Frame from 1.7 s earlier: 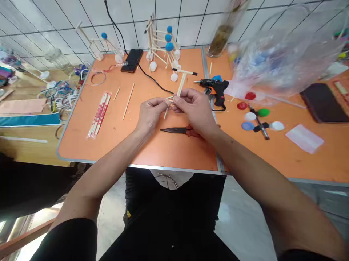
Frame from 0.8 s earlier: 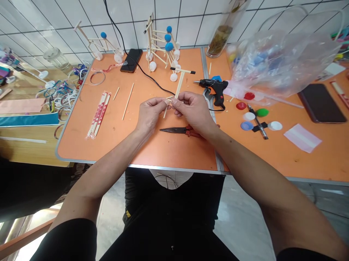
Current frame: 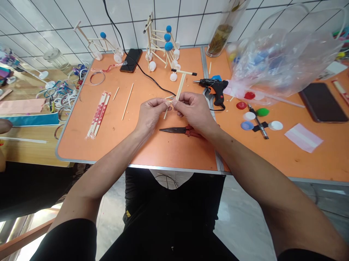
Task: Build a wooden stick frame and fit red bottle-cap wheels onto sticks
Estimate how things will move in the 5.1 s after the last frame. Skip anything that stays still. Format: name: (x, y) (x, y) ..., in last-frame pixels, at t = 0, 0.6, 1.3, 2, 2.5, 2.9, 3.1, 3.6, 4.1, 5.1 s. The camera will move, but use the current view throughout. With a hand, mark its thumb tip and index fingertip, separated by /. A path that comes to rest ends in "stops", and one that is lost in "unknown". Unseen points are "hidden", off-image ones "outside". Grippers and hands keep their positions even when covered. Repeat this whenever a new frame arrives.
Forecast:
T-shaped wooden stick frame with black-tipped handlebar: (181, 88) (181, 87) (181, 87) (182, 87) (180, 88) (180, 88) (181, 88) (184, 85) (195, 78) (204, 73)
left hand: (176, 98)/(169, 105) (177, 97)/(169, 105) (169, 96)/(169, 103) (176, 97)/(171, 103) (178, 98)/(170, 105) (178, 99)/(170, 105) (179, 99)/(171, 105) (163, 93)/(164, 99) (157, 101)/(157, 96) (162, 100)/(163, 101)
right hand: (170, 101)/(177, 109) (171, 101)/(178, 108) (169, 100)/(177, 108) (168, 100)/(177, 107) (171, 102)/(176, 108) (172, 102)/(176, 109) (172, 102)/(176, 109) (174, 99)/(180, 105) (180, 91)/(189, 98) (188, 87)/(195, 93)

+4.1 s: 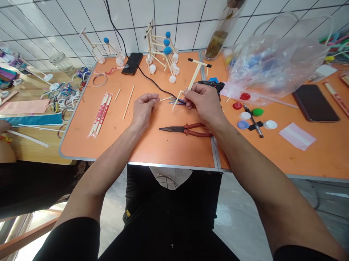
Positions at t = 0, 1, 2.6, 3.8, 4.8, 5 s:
T-shaped wooden stick frame with black-tipped handlebar: (193, 80) (201, 75) (200, 76) (188, 82) (188, 83) (185, 84)
left hand: (157, 102)/(157, 97) (161, 100)/(162, 102) (144, 96)/(141, 89) (177, 103)/(179, 96) (163, 95)/(161, 93) (177, 98)/(173, 101)
right hand: (179, 92)/(187, 98) (186, 88)/(193, 94) (181, 84)/(193, 93) (175, 97)/(182, 101) (173, 96)/(181, 102) (171, 97)/(181, 104)

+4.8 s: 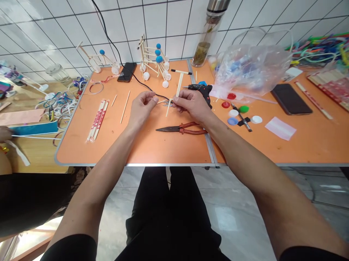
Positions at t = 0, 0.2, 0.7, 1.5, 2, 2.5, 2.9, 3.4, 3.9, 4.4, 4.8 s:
T-shaped wooden stick frame with black-tipped handlebar: (179, 86) (177, 88) (172, 88) (168, 89) (167, 88) (162, 93) (139, 84) (102, 74) (100, 74) (137, 85) (147, 90)
short wooden stick: (162, 102) (162, 102) (162, 102) (162, 102) (162, 102) (162, 102) (162, 102) (157, 103) (149, 103) (165, 96) (174, 94)
left hand: (158, 98)/(155, 97) (171, 100)/(168, 103) (171, 99)/(164, 104) (164, 99)/(163, 104) (166, 99)/(163, 102) (173, 100)/(165, 105) (148, 84)/(142, 91) (106, 74)/(108, 77) (103, 73)/(107, 74) (148, 87)/(142, 93) (158, 95)/(150, 100)
right hand: (167, 98)/(175, 104) (165, 99)/(175, 106) (168, 91)/(172, 103) (169, 92)/(171, 102) (167, 95)/(173, 101) (164, 101)/(170, 106) (181, 93)/(180, 92) (162, 98)/(158, 102) (154, 102)/(151, 102) (162, 95)/(161, 92) (168, 84)/(179, 89)

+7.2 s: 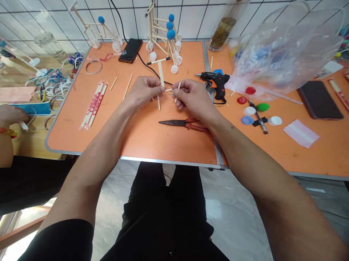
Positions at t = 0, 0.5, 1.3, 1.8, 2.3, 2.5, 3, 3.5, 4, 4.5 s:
T-shaped wooden stick frame with black-tipped handlebar: (161, 76) (166, 77) (173, 72) (172, 73) (172, 74) (172, 74) (172, 74) (170, 75) (164, 73) (159, 72)
short wooden stick: (178, 91) (178, 92) (182, 87) (182, 88) (182, 88) (182, 88) (182, 88) (181, 90) (180, 87) (172, 96)
left hand: (166, 90)/(161, 92) (170, 90)/(166, 93) (172, 89)/(164, 92) (168, 88)/(165, 90) (165, 88)/(165, 90) (166, 88)/(165, 91) (166, 88)/(165, 90) (170, 83)/(166, 88) (170, 83)/(170, 83) (165, 81)/(166, 81)
right hand: (165, 93)/(175, 91) (164, 89)/(174, 95) (174, 85)/(179, 91) (170, 85)/(179, 91) (175, 87)/(179, 92) (175, 87)/(178, 93) (175, 87)/(178, 92) (172, 89)/(178, 93) (167, 85)/(176, 91) (169, 98)/(170, 98)

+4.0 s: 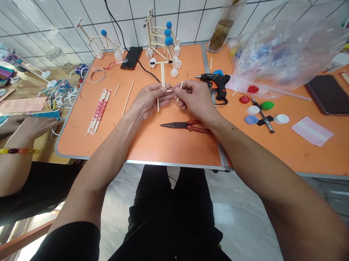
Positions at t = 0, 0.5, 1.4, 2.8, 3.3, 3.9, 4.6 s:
short wooden stick: (180, 91) (172, 99) stops
right hand: (167, 89)/(175, 94) (169, 101)/(171, 101) (165, 102)/(171, 103) (167, 100)/(172, 103) (168, 100)/(172, 103) (166, 100)/(172, 102) (164, 99)/(172, 102)

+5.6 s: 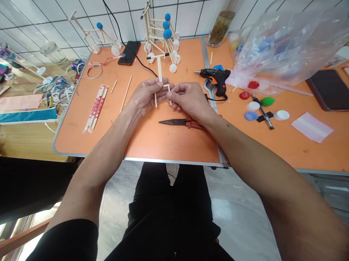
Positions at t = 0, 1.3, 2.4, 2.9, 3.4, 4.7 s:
T-shaped wooden stick frame with black-tipped handlebar: (160, 73) (160, 72) (151, 73) (152, 78) (149, 81) (146, 81)
short wooden stick: (170, 95) (170, 95) (170, 97) (171, 101) (171, 101) (170, 106)
left hand: (163, 82)/(167, 81) (165, 82)/(167, 80) (159, 75)/(157, 76) (159, 79)/(155, 81) (157, 80)/(153, 81) (157, 79)/(153, 83)
right hand: (163, 96)/(170, 98) (168, 94)/(171, 98) (175, 98)/(173, 102) (177, 98)/(174, 100) (178, 100)/(175, 103) (177, 103)/(176, 108)

